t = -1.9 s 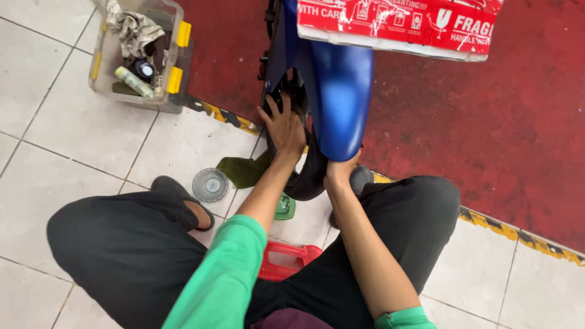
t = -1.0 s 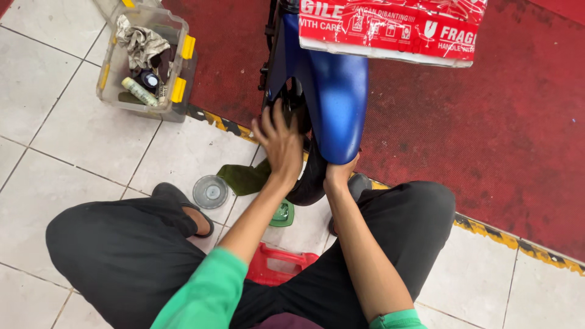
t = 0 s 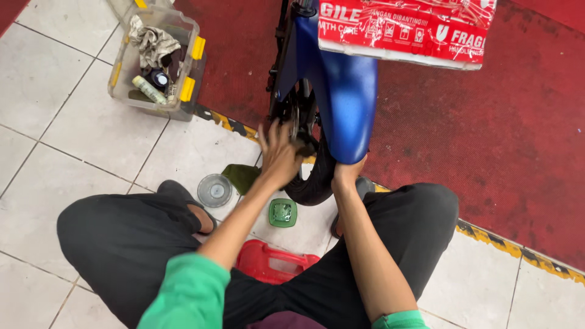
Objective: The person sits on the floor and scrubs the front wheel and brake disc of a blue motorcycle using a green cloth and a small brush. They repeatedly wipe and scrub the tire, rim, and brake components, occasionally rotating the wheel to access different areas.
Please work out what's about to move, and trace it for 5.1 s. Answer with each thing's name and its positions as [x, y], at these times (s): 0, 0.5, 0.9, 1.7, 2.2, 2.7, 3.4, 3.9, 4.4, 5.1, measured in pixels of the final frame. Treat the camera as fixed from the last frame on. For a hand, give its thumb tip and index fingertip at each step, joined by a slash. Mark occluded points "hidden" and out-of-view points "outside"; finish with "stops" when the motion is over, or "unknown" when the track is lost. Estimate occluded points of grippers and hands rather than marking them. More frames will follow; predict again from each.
small dark green scrubbing cloth: [304, 146] [304, 119] [320, 103] [321, 107] [321, 109] [324, 102] hidden hidden [320, 103] hidden
left hand: [299, 160]/[299, 147] [308, 140]/[300, 118] [317, 113]/[316, 105] [325, 99]/[327, 99] [315, 127]/[316, 114] [319, 103]/[322, 100] [318, 125]/[318, 120] [317, 131]/[315, 111] [314, 112]/[311, 91] [337, 116]/[339, 116]
right hand: [354, 140]/[350, 137] [355, 142]/[353, 138] [364, 136]/[365, 129] [372, 141]/[371, 132] [371, 139]/[372, 132] [365, 141]/[366, 133] [373, 139]/[372, 131] [368, 139]/[371, 133] [362, 135]/[359, 128] [407, 138]/[394, 128]

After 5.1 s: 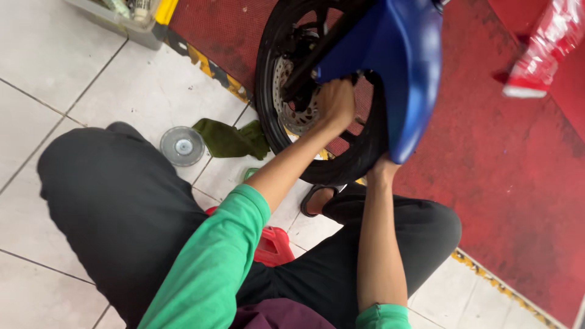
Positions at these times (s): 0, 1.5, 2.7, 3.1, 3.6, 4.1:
small dark green scrubbing cloth: hidden [330, 169] [305, 163] [304, 158] [291, 133] [291, 142]
small brush with orange handle: hidden [365, 189] [341, 168] [329, 170] [327, 167] [335, 181]
left hand: [343, 93]/[345, 93] [322, 179]/[326, 170] [304, 175]/[308, 164] [297, 154]/[300, 152] [282, 132]/[290, 124] [297, 151]/[296, 141]
right hand: [406, 135]/[393, 121] [361, 194]/[363, 185] [354, 157]/[352, 158] [335, 160]/[335, 150] [327, 162]/[328, 138] [340, 170]/[339, 157]

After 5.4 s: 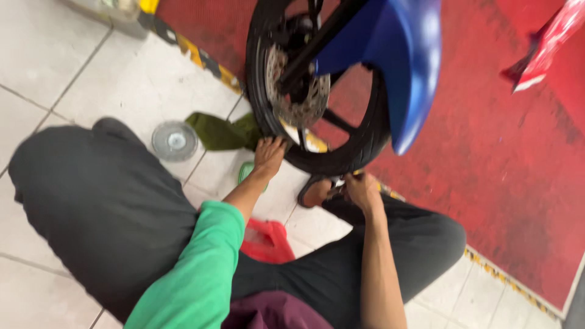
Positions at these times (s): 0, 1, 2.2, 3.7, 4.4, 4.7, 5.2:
small dark green scrubbing cloth: [282, 143] [325, 137] [315, 160] [300, 139] [304, 146] [308, 135] [332, 156]
small brush with orange handle: [345, 181] [364, 174] [373, 169] [354, 130] [371, 136] [373, 138] [369, 141]
left hand: [282, 148]/[289, 140] [331, 143]/[329, 140] [299, 165]/[311, 151] [294, 144]/[292, 130] [299, 158]/[301, 151] [311, 137]/[308, 130] [327, 177]/[325, 158]
right hand: [348, 172]/[344, 180] [369, 164]/[364, 159] [384, 151]/[369, 157] [346, 122]/[350, 128] [363, 126]/[362, 125] [366, 128]/[365, 128] [363, 133]/[361, 131]

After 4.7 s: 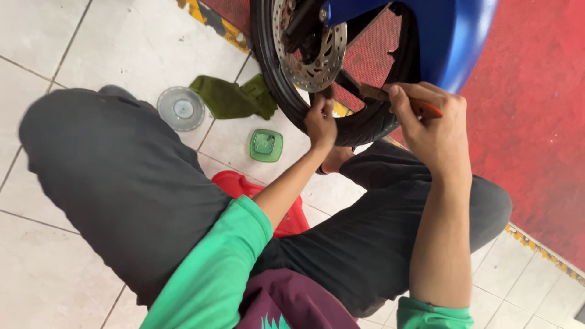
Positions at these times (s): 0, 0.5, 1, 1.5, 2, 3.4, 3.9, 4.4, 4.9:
small dark green scrubbing cloth: [325, 96] [351, 120] [301, 110] hidden hidden [282, 91] [303, 115] [337, 118] [312, 113]
small brush with orange handle: [400, 100] [395, 104] [390, 106] [378, 111] [354, 107] [367, 119] [371, 118] [373, 103] [374, 103]
left hand: [328, 98]/[325, 90] [345, 143]/[344, 122] [296, 117]/[305, 108] [294, 117]/[303, 108] [307, 110]/[308, 98] [295, 103]/[292, 88] [311, 116]/[304, 109] [328, 125]/[331, 124] [317, 118]/[322, 115]
right hand: [393, 88]/[391, 87] [389, 95]/[386, 92] [382, 97]/[382, 96] [367, 107]/[367, 101] [347, 113]/[349, 102] [357, 116]/[357, 109] [355, 117]/[356, 108] [367, 100]/[364, 92] [369, 102]/[368, 94]

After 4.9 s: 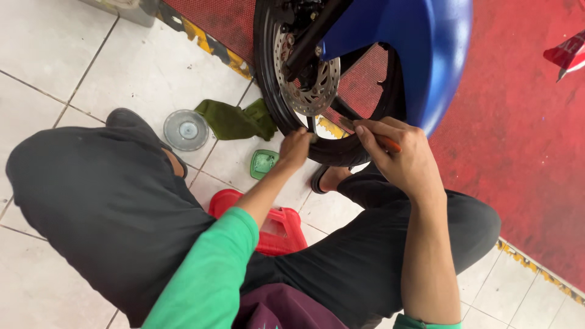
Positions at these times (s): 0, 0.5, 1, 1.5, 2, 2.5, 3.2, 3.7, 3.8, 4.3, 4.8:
small dark green scrubbing cloth: [310, 137] [340, 138] [344, 141] [312, 143] [291, 136] [273, 115] [302, 122] [283, 138] [279, 142] [261, 157] [279, 148]
small brush with orange handle: [364, 131] [407, 125] [420, 121] [402, 126] [401, 137] [395, 137] [383, 132] [399, 145] [401, 147] [382, 150] [401, 146]
left hand: [315, 142]/[319, 139] [335, 143]/[344, 133] [340, 159]/[344, 144] [308, 161]/[315, 145] [296, 149]/[291, 129] [287, 130]/[279, 107] [316, 123]/[304, 110] [348, 121]/[347, 123] [340, 141]/[339, 138] [267, 165]/[267, 164] [278, 154]/[268, 136]
right hand: [359, 129]/[359, 122] [405, 115]/[397, 111] [424, 107]/[411, 107] [399, 113]/[392, 108] [396, 127]/[391, 122] [388, 128]/[384, 120] [379, 124]/[376, 114] [394, 140]/[390, 130] [396, 141]/[393, 130] [374, 150]/[374, 139] [393, 139]/[390, 130]

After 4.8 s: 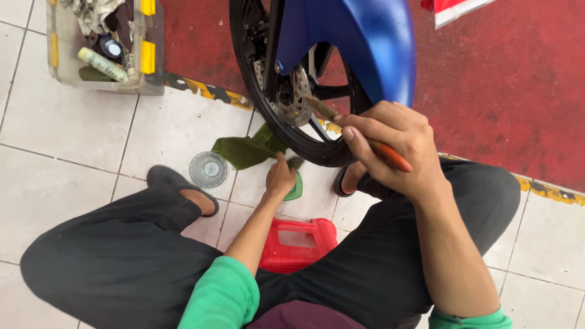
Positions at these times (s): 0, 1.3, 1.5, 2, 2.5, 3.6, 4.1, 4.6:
small dark green scrubbing cloth: [293, 164] [304, 146] [309, 149] [322, 156] [320, 144] [334, 144] [350, 124] [338, 138]
small brush with orange handle: [358, 133] [369, 135] [365, 139] [363, 144] [356, 139] [362, 137] [374, 122] [373, 116]
left hand: [294, 169]/[281, 155] [306, 161]/[312, 140] [310, 159]/[319, 144] [314, 163]/[319, 145] [330, 147]/[320, 142] [335, 148]/[339, 140] [352, 131]/[352, 121] [346, 126]/[348, 121]
right hand: [348, 129]/[343, 122] [358, 124]/[352, 119] [360, 133]/[352, 126] [355, 135]/[347, 127] [346, 131]/[341, 126] [356, 131]/[350, 125] [370, 109]/[362, 107] [369, 104]/[360, 98]

